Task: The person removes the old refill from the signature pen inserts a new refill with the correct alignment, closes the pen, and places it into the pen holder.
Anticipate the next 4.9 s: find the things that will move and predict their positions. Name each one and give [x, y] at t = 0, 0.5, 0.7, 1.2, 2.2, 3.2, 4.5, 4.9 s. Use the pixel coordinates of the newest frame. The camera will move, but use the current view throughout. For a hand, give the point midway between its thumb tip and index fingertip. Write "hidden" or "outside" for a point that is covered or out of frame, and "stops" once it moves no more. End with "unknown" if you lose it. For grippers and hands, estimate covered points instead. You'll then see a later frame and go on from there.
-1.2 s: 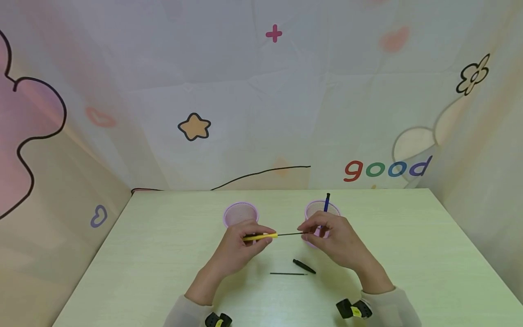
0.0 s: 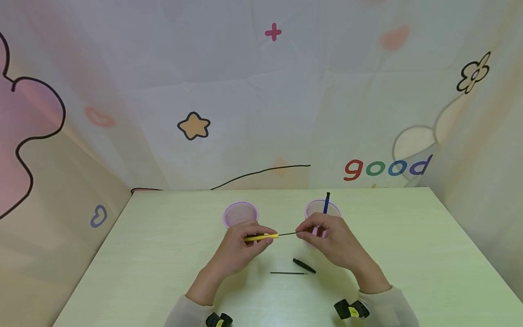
thin pen refill: [286, 233] [285, 233] [285, 233] [283, 234] [282, 236] [280, 239] stops
right hand: [298, 230] [298, 230] [299, 230] [296, 231] [294, 233] [290, 237] stops

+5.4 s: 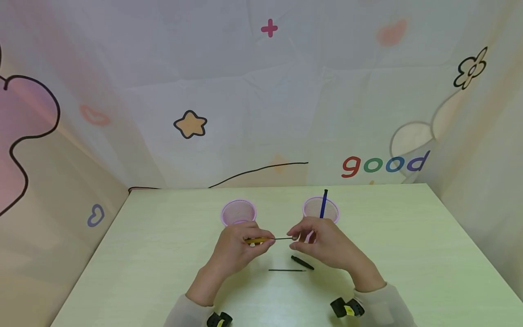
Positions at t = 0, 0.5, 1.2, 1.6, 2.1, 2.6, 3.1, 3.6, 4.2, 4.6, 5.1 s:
right hand: [290, 237] [293, 244] [297, 251] [299, 252] [299, 253] [301, 254] [301, 254] [301, 255] [301, 256] [302, 255] [303, 251]

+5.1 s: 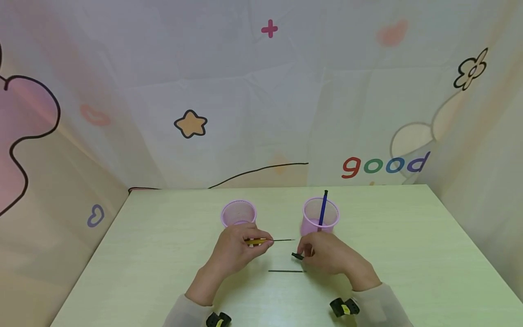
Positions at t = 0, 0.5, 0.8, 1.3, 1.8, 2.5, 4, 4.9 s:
black pen grip section: [302, 259] [302, 254] [303, 251] [302, 246] [304, 241] [307, 238] [302, 240] [297, 240]
right hand: [303, 252] [302, 249] [303, 247] [302, 242] [303, 238] [305, 236] [301, 237] [296, 238]

